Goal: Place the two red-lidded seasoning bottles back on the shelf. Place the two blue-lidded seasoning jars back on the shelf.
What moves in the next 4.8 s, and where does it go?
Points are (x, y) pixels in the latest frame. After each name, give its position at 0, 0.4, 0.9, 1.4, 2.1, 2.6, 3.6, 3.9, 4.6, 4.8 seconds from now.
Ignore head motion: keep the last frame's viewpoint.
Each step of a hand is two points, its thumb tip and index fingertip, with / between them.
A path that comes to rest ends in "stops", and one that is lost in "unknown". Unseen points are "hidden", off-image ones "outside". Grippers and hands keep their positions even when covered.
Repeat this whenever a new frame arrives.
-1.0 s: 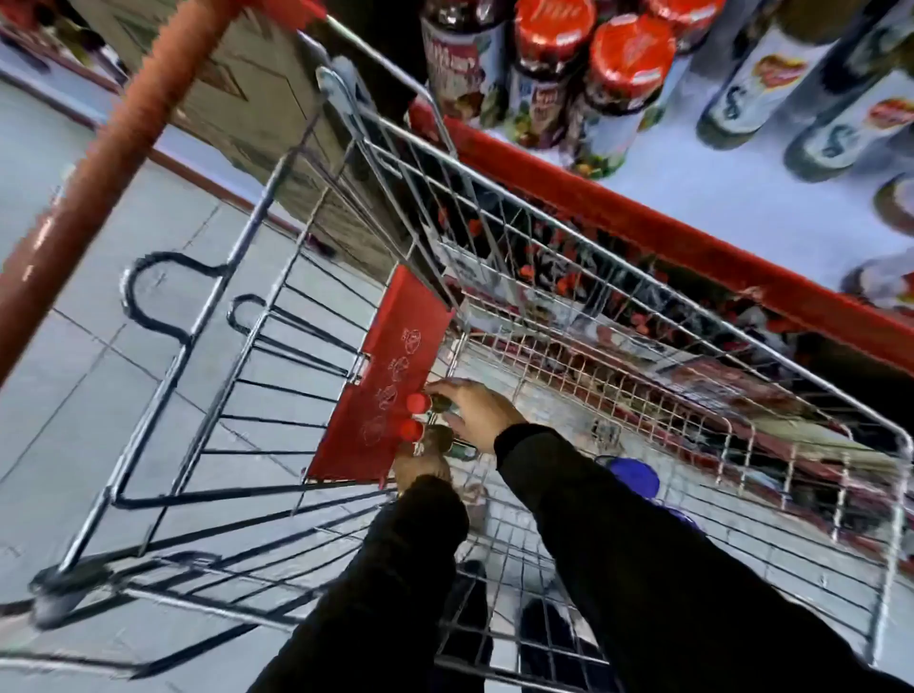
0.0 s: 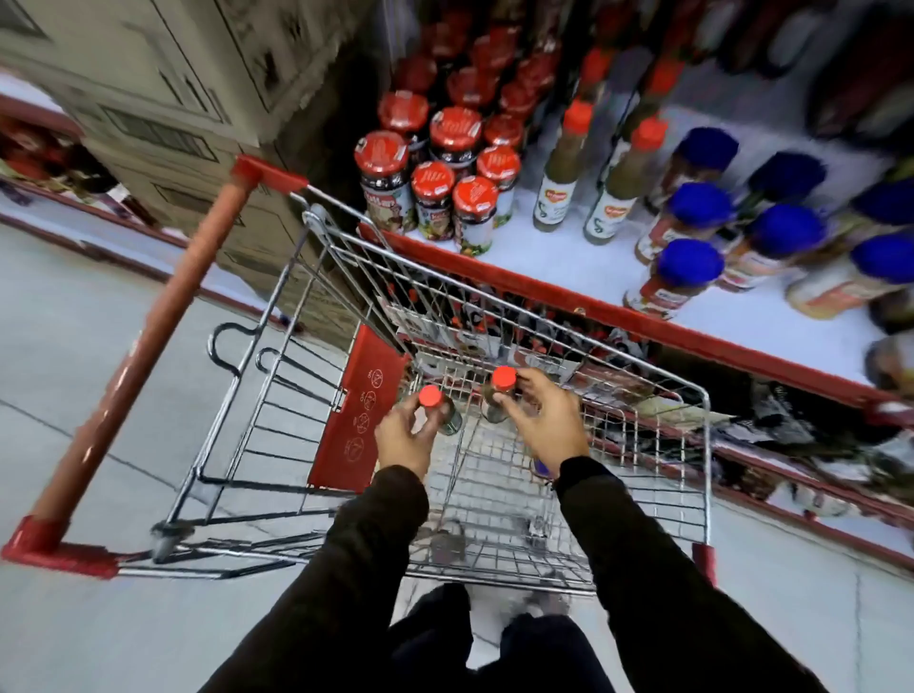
red-capped green sauce bottle: (441, 410) (490, 297) (537, 226) (536, 223) (528, 225) stops
red-capped green sauce bottle: (498, 394) (593, 290) (610, 245) stops
blue-lidded jar with dark contents: (543, 467) (543, 467) (543, 467) (543, 467) (543, 467) (550, 464) (686, 395) (779, 325) (770, 303) (773, 302)
blue-lidded jar with orange label: (587, 493) (587, 493) (587, 493) (587, 493) (587, 493) (586, 491) (790, 428) (903, 360) (871, 337) (867, 336)
left hand: (442, 410)/(436, 400) (507, 281)/(497, 259) (560, 206)/(551, 185) (551, 219)/(535, 185) (548, 446)/(540, 410) (553, 479)/(548, 450) (709, 425)/(677, 377) (803, 353)/(768, 304) (784, 327)/(738, 281) (754, 323)/(736, 286)
right hand: (494, 398)/(506, 375) (600, 281)/(628, 258) (612, 230)/(636, 215) (610, 246)/(638, 217) (597, 493)/(611, 460) (585, 510)/(590, 477) (773, 452)/(804, 414) (882, 371)/outside (880, 353)/outside (892, 334)/outside

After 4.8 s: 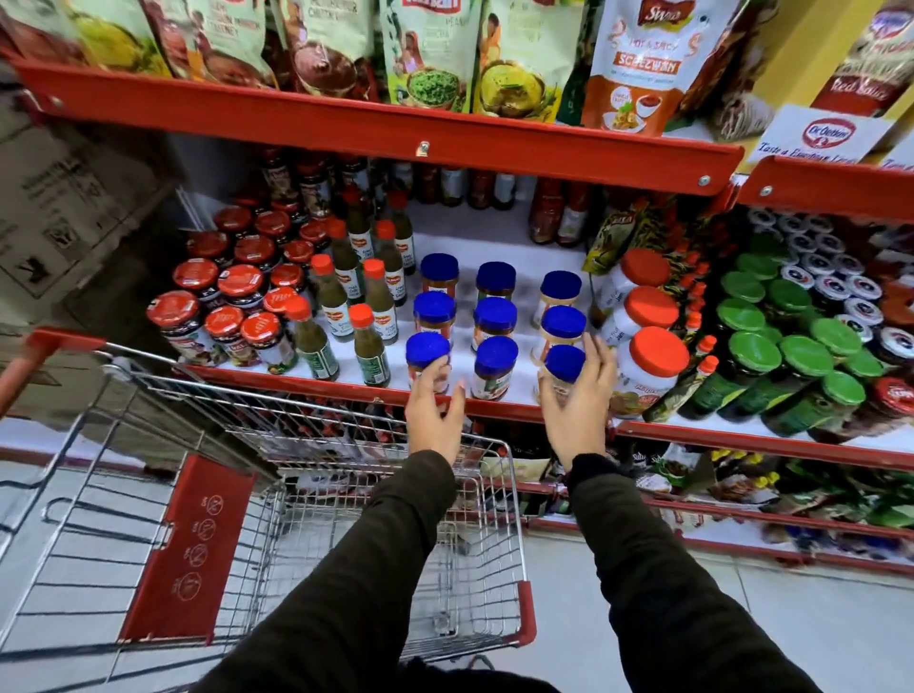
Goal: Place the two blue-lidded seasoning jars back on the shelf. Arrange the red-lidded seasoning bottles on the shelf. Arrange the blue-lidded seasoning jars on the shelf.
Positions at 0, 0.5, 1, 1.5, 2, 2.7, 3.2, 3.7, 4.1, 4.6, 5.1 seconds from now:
left hand: (461, 384)/(447, 360) (287, 344)/(274, 323) (306, 331)/(303, 317) (310, 332)/(310, 312) (308, 331)/(304, 311) (312, 327)/(302, 311) (337, 362)/(304, 338) (461, 365)/(466, 366) (463, 350)/(479, 354) (463, 380)/(466, 369) (538, 352)/(543, 355)
right hand: (546, 373)/(584, 342) (360, 346)/(390, 316) (354, 335)/(370, 327) (348, 330)/(362, 320) (353, 333)/(366, 319) (356, 337)/(362, 320) (434, 339)/(437, 324) (518, 341)/(499, 337) (524, 353)/(499, 345) (557, 381)/(539, 382) (596, 382)/(580, 370)

